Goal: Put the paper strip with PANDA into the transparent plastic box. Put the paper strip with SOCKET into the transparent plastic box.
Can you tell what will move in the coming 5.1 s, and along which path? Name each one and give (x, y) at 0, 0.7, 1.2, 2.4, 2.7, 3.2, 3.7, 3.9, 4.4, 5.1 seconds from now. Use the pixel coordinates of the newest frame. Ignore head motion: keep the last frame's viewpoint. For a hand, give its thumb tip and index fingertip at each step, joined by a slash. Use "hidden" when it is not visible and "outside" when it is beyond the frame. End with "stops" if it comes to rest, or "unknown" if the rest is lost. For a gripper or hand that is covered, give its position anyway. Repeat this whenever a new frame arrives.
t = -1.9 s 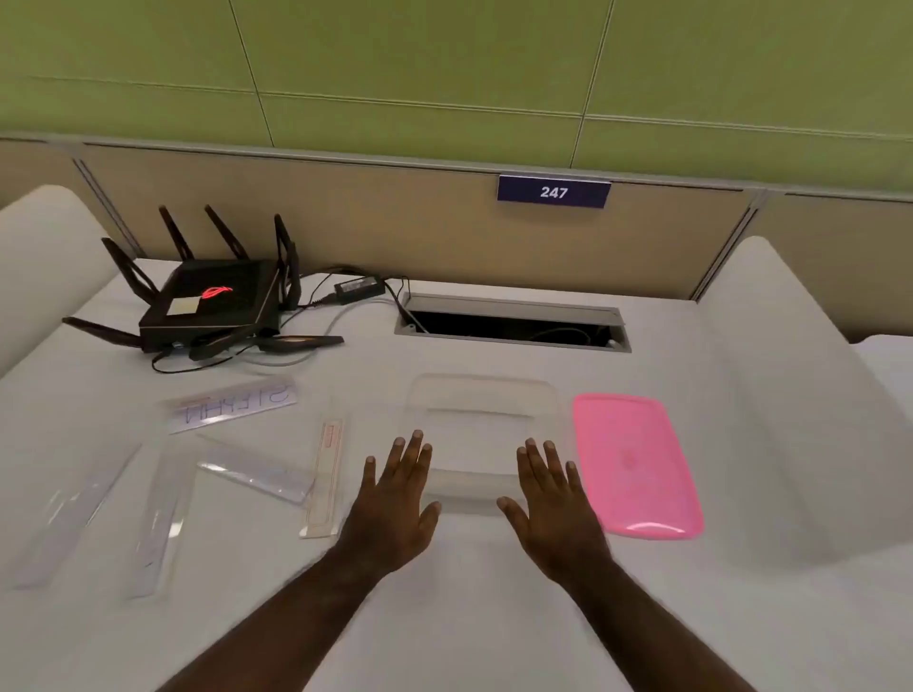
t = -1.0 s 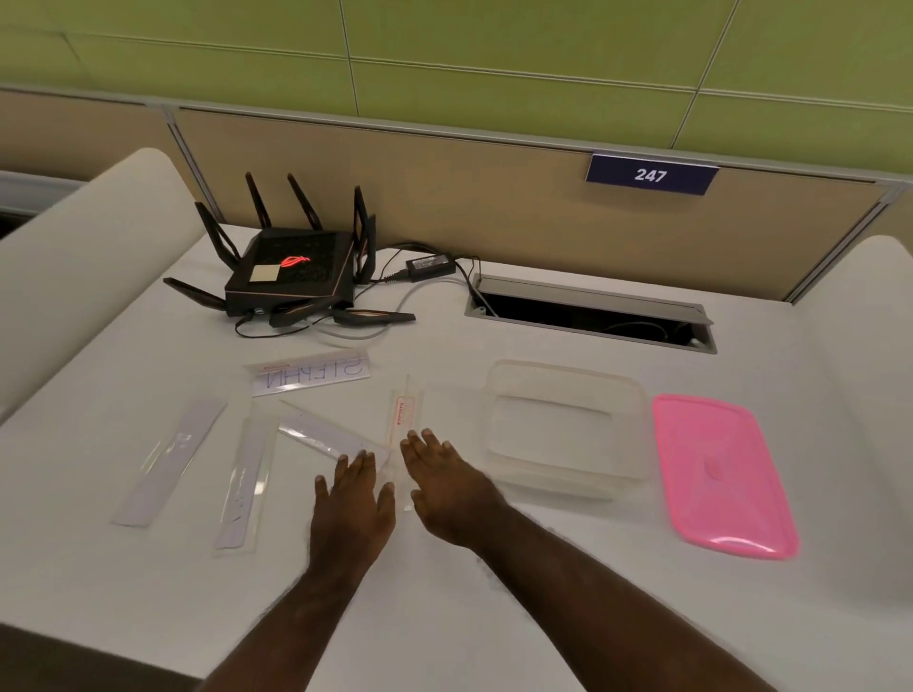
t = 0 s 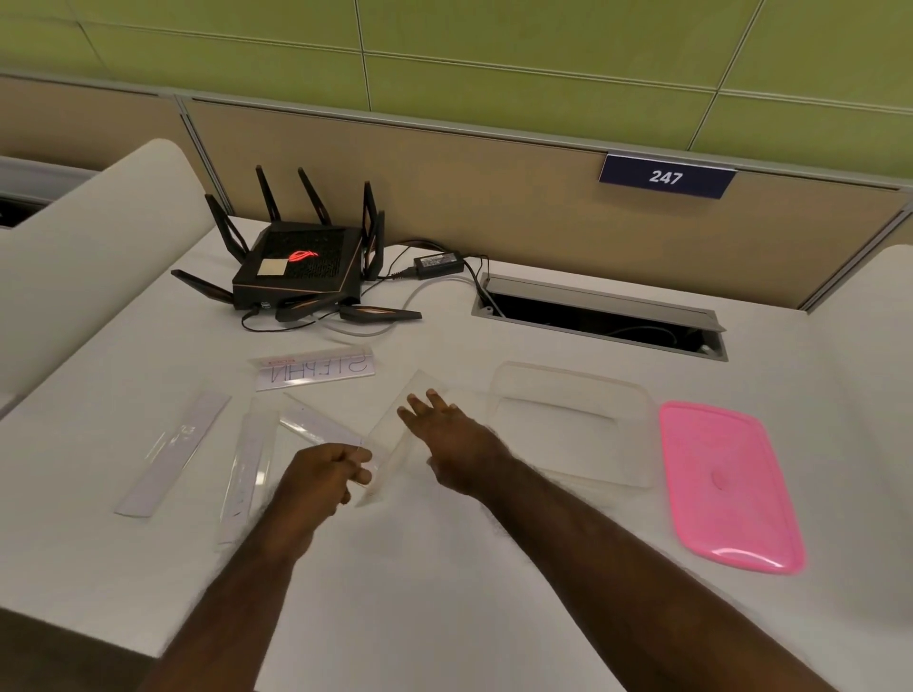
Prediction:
PANDA paper strip in clear holder: (391, 442) (494, 398) (587, 417) (560, 470) stops
SOCKET paper strip in clear holder: (325, 428) (325, 428) (325, 428) (325, 428) (325, 428) (342, 439) (347, 430) (357, 397) (450, 311) (590, 356)
left hand: (351, 461)/(371, 454) (446, 413)/(440, 375) (536, 405)/(534, 381) (514, 398)/(520, 390) (404, 402)/(413, 375) (320, 449)/(333, 419) (338, 419)/(346, 407) (336, 384)/(342, 379) (430, 315)/(438, 307) (510, 297)/(526, 305)
right hand: (440, 449)/(403, 400) (545, 404)/(537, 360) (628, 433)/(630, 400) (579, 422)/(583, 405) (504, 397)/(502, 370) (373, 467)/(379, 434) (373, 421)/(379, 422) (398, 369)/(389, 378) (479, 368)/(474, 341) (630, 392)/(626, 390)

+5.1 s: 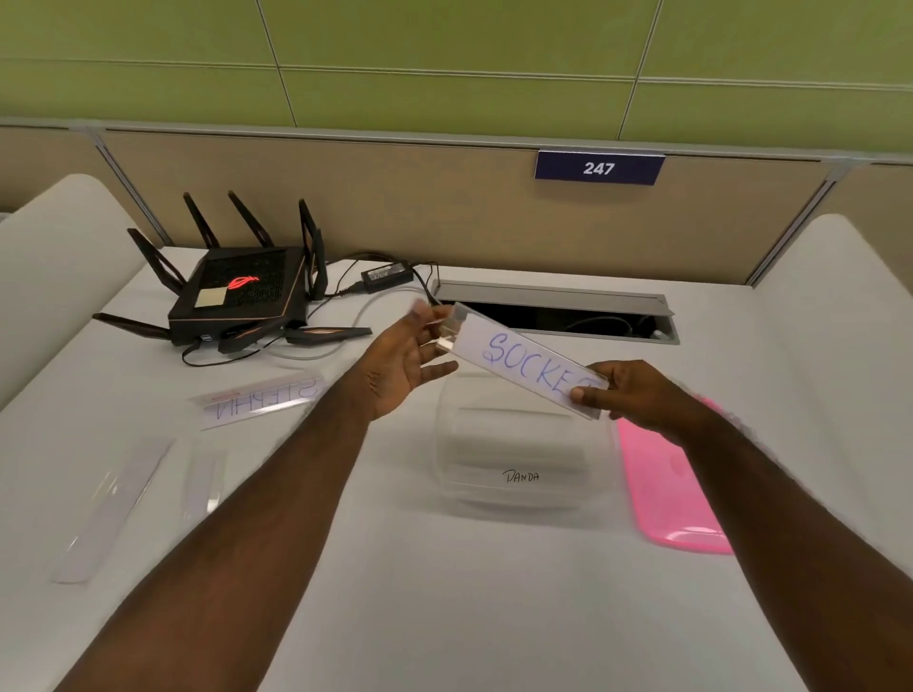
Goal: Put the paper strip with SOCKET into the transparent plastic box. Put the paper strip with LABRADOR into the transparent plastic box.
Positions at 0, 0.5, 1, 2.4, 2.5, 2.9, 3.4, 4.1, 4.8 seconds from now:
SOCKET paper strip in clear holder: (522, 362) (529, 409) (522, 438) stops
LABRADOR paper strip in clear holder: (203, 497) (203, 497) (203, 497) (203, 497) (203, 497) (203, 497) (227, 478) (451, 383) (516, 432)
left hand: (436, 311)/(458, 315) (469, 419)/(467, 385) (457, 424)/(460, 414) (246, 510)/(195, 474) (224, 537)/(171, 507) (184, 582)/(163, 561) (193, 497)/(213, 480) (409, 401)/(405, 350) (464, 427)/(455, 418)
right hand: (571, 393)/(569, 390) (573, 421)/(579, 396) (564, 439)/(574, 430) (294, 493)/(286, 442) (269, 532)/(254, 472) (226, 577)/(194, 518) (294, 465)/(249, 414) (495, 397)/(490, 352) (548, 432)/(554, 406)

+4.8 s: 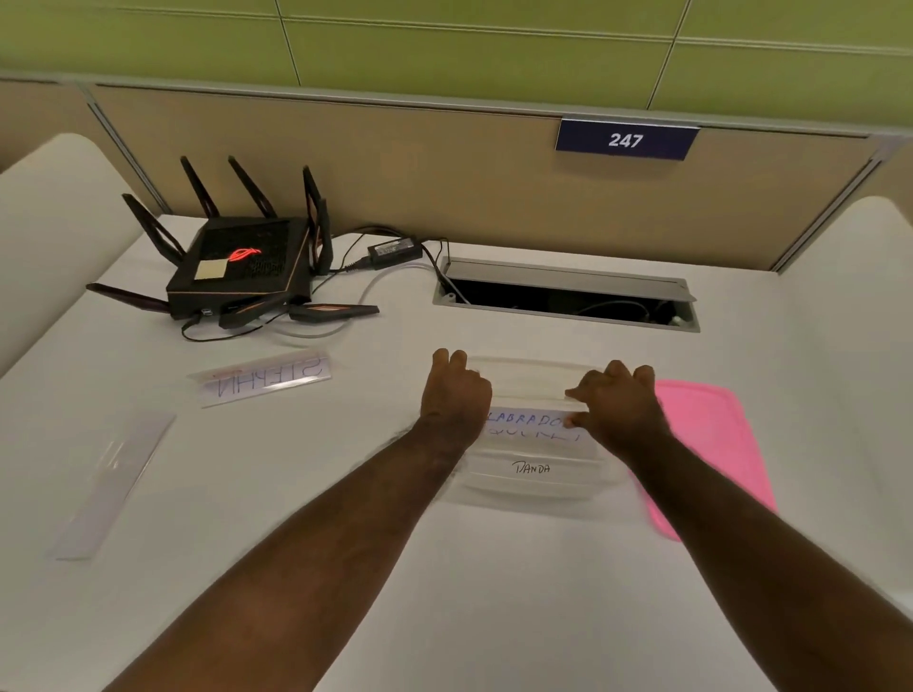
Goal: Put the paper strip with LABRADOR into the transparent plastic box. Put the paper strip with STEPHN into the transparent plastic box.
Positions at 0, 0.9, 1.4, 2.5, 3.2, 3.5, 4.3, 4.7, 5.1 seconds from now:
STEPHN paper strip in clear holder: (264, 378) (264, 378) (264, 378) (289, 336) (435, 303) (530, 341) (533, 420) stops
left hand: (475, 412)/(466, 402) (393, 364)/(399, 335) (241, 394)/(221, 346) (243, 362)/(244, 365) (380, 285)/(412, 290) (482, 330)/(479, 309) (483, 412)/(474, 401) (483, 381)/(472, 367) (350, 395)/(321, 363)
right hand: (563, 420)/(569, 392) (497, 348)/(501, 325) (344, 366)/(350, 321) (324, 335)/(358, 307) (465, 356)/(461, 355) (567, 385)/(577, 372) (581, 428)/(590, 418) (546, 393)/(556, 368) (406, 374)/(409, 324)

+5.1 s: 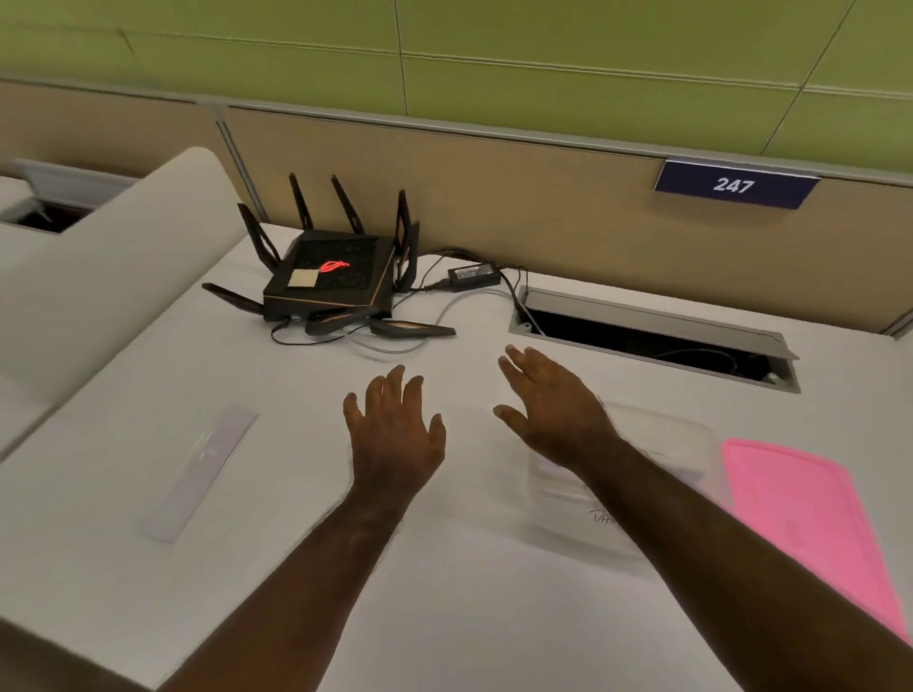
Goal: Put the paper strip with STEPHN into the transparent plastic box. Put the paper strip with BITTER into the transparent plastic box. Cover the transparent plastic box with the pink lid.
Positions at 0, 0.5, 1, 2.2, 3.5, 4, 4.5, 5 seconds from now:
BITTER paper strip in clear holder: (200, 472) (200, 472) (200, 472) (518, 416) (649, 526) stops
pink plastic lid: (809, 525) (809, 525) (809, 525) (809, 525) (809, 525) (809, 525) (807, 549) (858, 489)
left hand: (437, 417)/(411, 382) (259, 491)/(201, 463) (159, 533)/(152, 514) (469, 446)/(470, 385) (602, 469)/(585, 455) (795, 577)/(798, 548) (757, 651)/(772, 642) (825, 521)/(812, 518)
right hand: (496, 404)/(503, 353) (307, 459)/(306, 399) (223, 501)/(213, 444) (567, 429)/(559, 383) (687, 479)/(692, 461) (884, 598)/(909, 585) outside outside

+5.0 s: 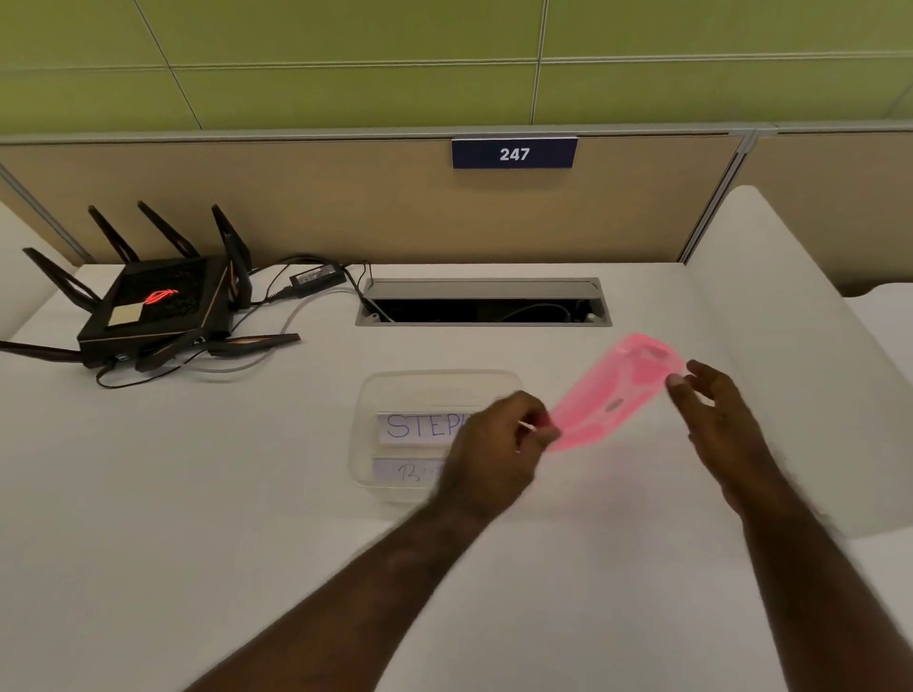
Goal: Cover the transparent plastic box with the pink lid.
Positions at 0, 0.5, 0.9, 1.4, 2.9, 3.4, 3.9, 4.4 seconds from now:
pink plastic lid: (611, 394) (445, 434) (443, 426) (447, 422) (451, 423) (453, 424) (450, 423) (445, 422)
left hand: (554, 427)/(546, 427) (351, 456)/(351, 469) (352, 441)/(347, 432) (387, 422)/(362, 395) (370, 357)/(368, 383) (373, 361)/(366, 381) (366, 357)/(371, 385) (358, 456)/(360, 466)
right hand: (674, 377)/(687, 362) (493, 410)/(531, 389) (494, 398)/(530, 381) (496, 387)/(525, 378) (513, 359)/(518, 385) (511, 362)/(516, 390) (508, 360)/(512, 395) (512, 460)/(521, 461)

